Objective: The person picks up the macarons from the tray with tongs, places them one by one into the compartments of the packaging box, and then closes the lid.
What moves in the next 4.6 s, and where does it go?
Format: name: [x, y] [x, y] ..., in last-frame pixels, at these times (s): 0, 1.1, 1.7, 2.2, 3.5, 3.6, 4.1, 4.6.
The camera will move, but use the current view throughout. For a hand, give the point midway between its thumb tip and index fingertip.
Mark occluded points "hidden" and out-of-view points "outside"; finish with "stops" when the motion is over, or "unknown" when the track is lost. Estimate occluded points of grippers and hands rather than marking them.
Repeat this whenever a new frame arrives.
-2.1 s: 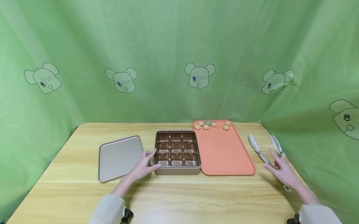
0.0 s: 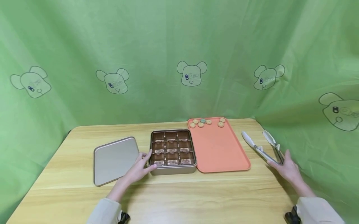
white and steel tongs: [268, 151] [260, 139] [243, 137] [235, 136] [226, 138] [225, 138] [221, 138] [217, 135]
right hand: [286, 154] [272, 149] [256, 143] [250, 142] [240, 143] [239, 142] [235, 141] [232, 138]

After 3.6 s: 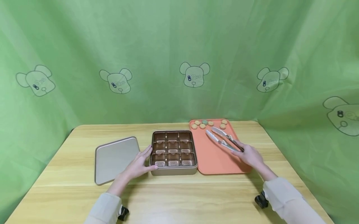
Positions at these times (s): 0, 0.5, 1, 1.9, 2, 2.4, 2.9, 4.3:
white and steel tongs: [227, 140] [223, 139] [219, 137] [225, 139] [227, 140] [225, 146] [223, 154] [226, 143]
tan macaron: [203, 126] [203, 126] [203, 126] [206, 127] [206, 128] [197, 135] [190, 150] [186, 162]
right hand: [241, 145] [237, 143] [234, 140] [241, 143] [242, 144] [243, 150] [242, 156] [241, 145]

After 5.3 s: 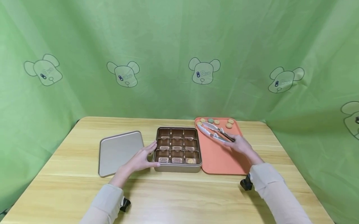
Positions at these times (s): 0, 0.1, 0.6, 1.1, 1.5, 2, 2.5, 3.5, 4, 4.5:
white and steel tongs: [218, 133] [218, 132] [221, 136] [219, 135] [223, 138] [226, 140] [217, 147] [215, 154] [229, 141] [242, 140]
tan macaron: [200, 124] [200, 124] [201, 127] [200, 128] [201, 130] [201, 130] [187, 140] [177, 160] stops
right hand: [232, 136] [232, 136] [235, 139] [234, 139] [238, 142] [244, 145] [235, 150] [233, 155] [246, 146] [256, 145]

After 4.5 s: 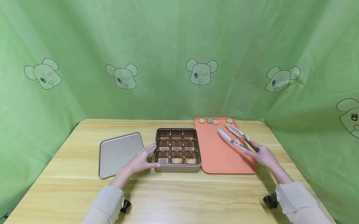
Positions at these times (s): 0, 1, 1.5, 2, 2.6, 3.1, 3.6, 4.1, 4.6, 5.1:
white and steel tongs: [241, 139] [239, 136] [239, 137] [243, 139] [232, 145] [217, 149] [201, 157] [192, 158] [201, 153] [221, 141]
tan macaron: [227, 126] [227, 126] [227, 126] [226, 126] [207, 131] [189, 138] [173, 150] [163, 157] [164, 161] [164, 161]
right hand: [255, 144] [252, 139] [252, 141] [256, 144] [248, 150] [235, 153] [221, 158] [211, 159] [220, 155] [237, 148]

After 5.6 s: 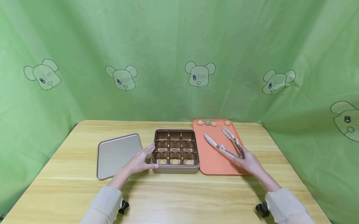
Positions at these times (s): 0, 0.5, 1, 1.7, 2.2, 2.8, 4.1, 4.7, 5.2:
white and steel tongs: [227, 144] [228, 143] [230, 139] [227, 134] [233, 137] [227, 146] [234, 146] [233, 139] [231, 134]
tan macaron: [214, 124] [214, 124] [214, 124] [214, 124] [217, 125] [201, 134] [188, 150] stops
right hand: [243, 150] [243, 150] [244, 145] [239, 138] [248, 142] [245, 152] [249, 150] [246, 146] [243, 142]

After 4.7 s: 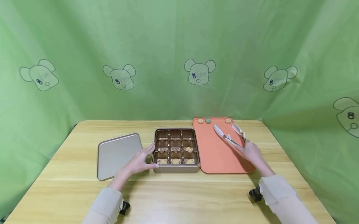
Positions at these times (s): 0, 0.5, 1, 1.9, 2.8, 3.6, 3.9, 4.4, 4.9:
white and steel tongs: [234, 137] [232, 132] [236, 132] [225, 139] [209, 148] [220, 139] [224, 139] [223, 141] [223, 137]
tan macaron: [228, 121] [228, 121] [225, 121] [200, 126] [180, 141] [175, 149] stops
right hand: [248, 144] [244, 140] [248, 138] [242, 145] [225, 151] [237, 144] [241, 144] [240, 143] [239, 139]

